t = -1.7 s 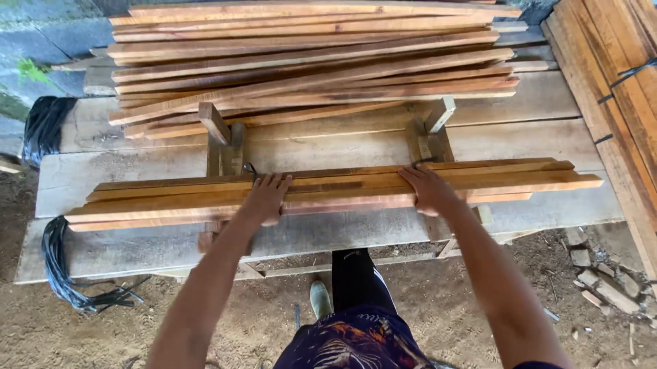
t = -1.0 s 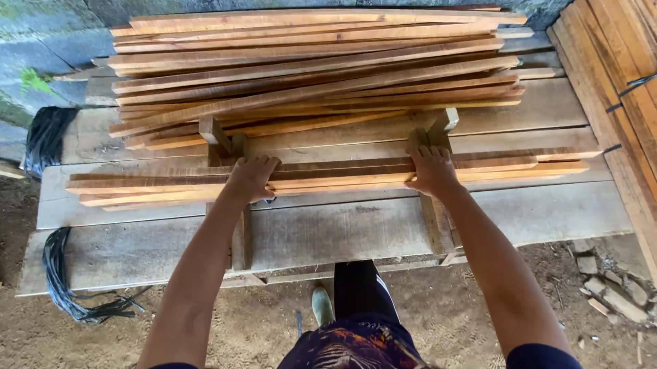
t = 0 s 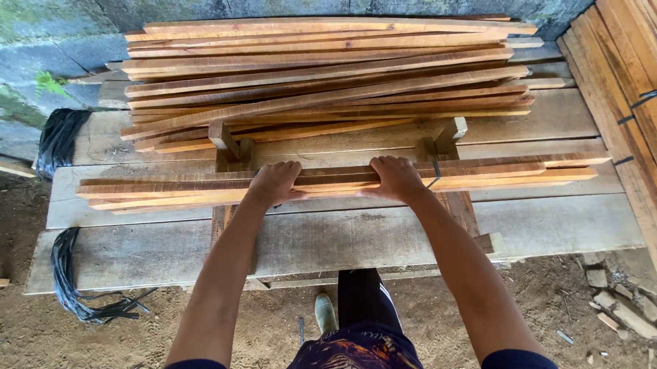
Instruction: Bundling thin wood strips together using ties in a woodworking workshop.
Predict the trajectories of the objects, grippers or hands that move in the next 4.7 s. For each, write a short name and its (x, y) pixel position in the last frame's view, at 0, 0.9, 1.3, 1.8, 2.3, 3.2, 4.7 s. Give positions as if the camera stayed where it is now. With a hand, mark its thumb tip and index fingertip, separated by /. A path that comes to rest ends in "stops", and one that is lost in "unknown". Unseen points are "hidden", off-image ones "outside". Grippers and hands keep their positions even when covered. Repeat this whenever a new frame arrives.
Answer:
tied bundle of wood strips: (344, 180) (344, 182) (343, 183) (345, 181) (347, 180) (330, 188) (337, 187)
left hand: (300, 195)/(293, 172) (311, 194)/(296, 173) (340, 195)/(332, 171) (339, 194)/(331, 168) (337, 192)/(336, 164) (354, 195)/(359, 168) (427, 191)/(438, 161)
right hand: (362, 193)/(375, 170) (354, 191)/(374, 173) (357, 189)/(377, 170) (374, 193)/(374, 163) (378, 191)/(382, 167) (477, 190)/(477, 165) (474, 193)/(479, 171)

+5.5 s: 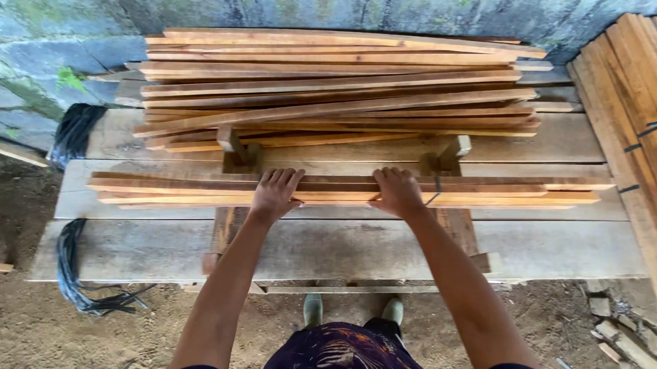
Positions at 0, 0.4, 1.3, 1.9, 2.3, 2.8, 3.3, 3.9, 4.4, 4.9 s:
tied bundle of wood strips: (347, 191) (340, 191) (334, 191) (339, 190) (331, 191) (333, 190) (325, 194) (336, 189) (351, 192) (342, 193)
left hand: (297, 205)/(302, 170) (290, 204)/(288, 175) (289, 204)/(288, 176) (198, 208)/(196, 170) (180, 206)/(172, 174) (142, 206)/(132, 176) (144, 206)/(132, 182) (195, 208)/(190, 177) (259, 207)/(253, 176) (303, 207)/(300, 181)
right hand: (373, 204)/(379, 176) (367, 204)/(377, 178) (365, 204)/(371, 181) (262, 204)/(268, 174) (247, 205)/(254, 178) (238, 203)/(252, 177) (189, 203)/(193, 174) (202, 202)/(202, 175) (297, 205)/(299, 179) (373, 209)/(376, 178)

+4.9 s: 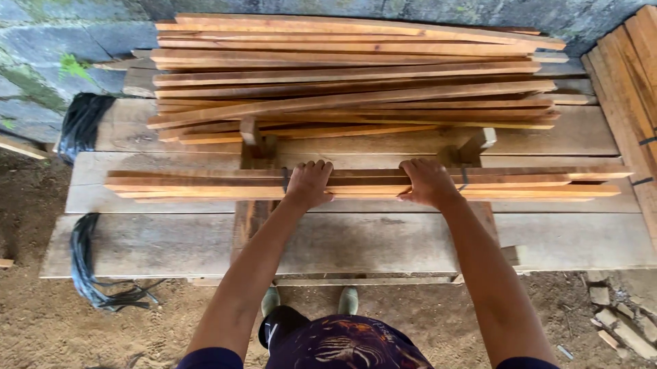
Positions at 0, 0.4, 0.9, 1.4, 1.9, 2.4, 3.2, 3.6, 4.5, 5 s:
tied bundle of wood strips: (370, 183) (370, 183) (373, 190) (373, 200) (373, 186) (370, 187) (367, 186) (367, 186) (376, 155) (376, 150)
left hand: (329, 198)/(326, 171) (338, 198)/(336, 172) (340, 203)/(334, 179) (340, 214)/(336, 186) (342, 198)/(342, 162) (343, 194)/(333, 168) (319, 208)/(338, 173) (300, 204)/(328, 173) (300, 156)/(311, 141) (333, 163)/(321, 128)
right hand: (401, 199)/(404, 168) (404, 198)/(413, 172) (405, 203)/(413, 179) (411, 214)/(412, 184) (410, 203)/(417, 166) (397, 201)/(411, 170) (420, 200)/(402, 174) (424, 207)/(415, 173) (435, 162)/(433, 149) (423, 166)/(431, 129)

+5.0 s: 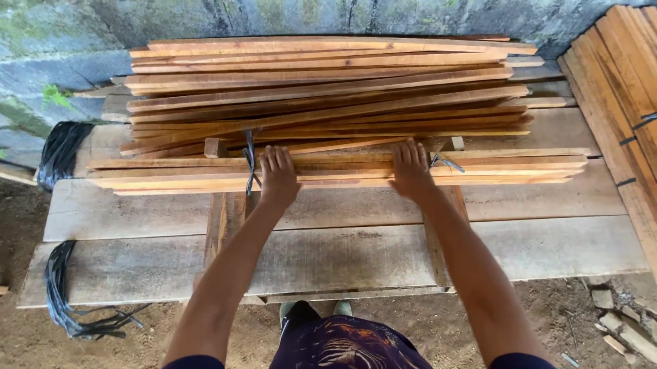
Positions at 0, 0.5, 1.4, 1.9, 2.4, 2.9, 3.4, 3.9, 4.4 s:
tied bundle of wood strips: (342, 170) (339, 177) (334, 179) (335, 178) (336, 179) (333, 176) (336, 177) (335, 179) (331, 178)
left hand: (300, 185)/(284, 151) (335, 189)/(312, 170) (332, 188)/(311, 165) (333, 186)/(311, 165) (330, 189)/(309, 169) (316, 194)/(318, 160) (318, 192)/(321, 161) (286, 194)/(286, 166) (289, 191)/(286, 166)
right hand: (392, 183)/(396, 146) (358, 188)/(376, 167) (358, 186)/(373, 168) (358, 188)/(373, 168) (366, 191)/(366, 159) stops

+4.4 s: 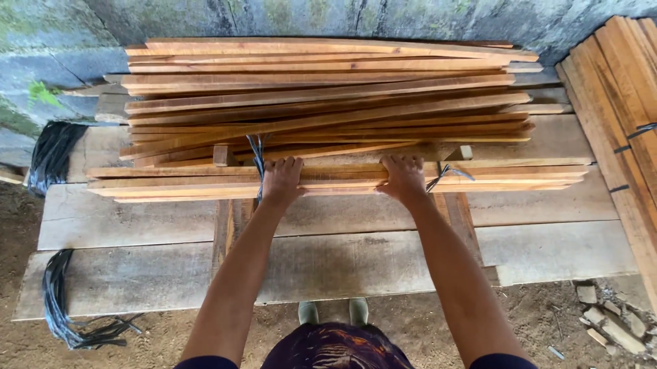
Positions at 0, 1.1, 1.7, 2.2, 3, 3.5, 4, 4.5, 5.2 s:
tied bundle of wood strips: (344, 178) (351, 200) (351, 220) (355, 217) (352, 204) stops
left hand: (301, 192)/(298, 166) (298, 212)/(296, 189) (300, 231)/(296, 207) (304, 225)/(303, 191) (308, 218)/(299, 192) (322, 230)/(338, 205) (286, 228)/(284, 207) (279, 226)/(276, 207) (286, 224)/(264, 197)
right hand: (378, 191)/(383, 163) (385, 206)/(389, 187) (388, 224)/(391, 203) (382, 219)/(389, 191) (368, 218)/(382, 183) (368, 228)/(359, 202) (400, 222)/(399, 198) (408, 218)/(411, 194) (407, 219)/(439, 189)

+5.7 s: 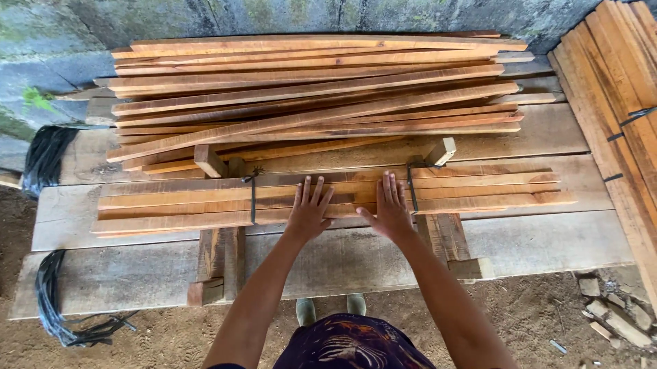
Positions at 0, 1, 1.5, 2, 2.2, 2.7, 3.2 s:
tied bundle of wood strips: (333, 199) (333, 199) (333, 199) (333, 199) (333, 199) (323, 197) (323, 179)
left hand: (330, 222)/(331, 186) (331, 223)/(329, 180) (324, 219)/(333, 198) (295, 227)/(289, 236) (277, 213)/(284, 221) (269, 210)/(273, 218) (258, 179)/(256, 177)
right hand: (357, 209)/(379, 181) (343, 192)/(356, 167) (343, 221)/(349, 175) (345, 177)/(354, 173) (332, 172)/(350, 169) (329, 174)/(357, 189) (342, 149)/(370, 165)

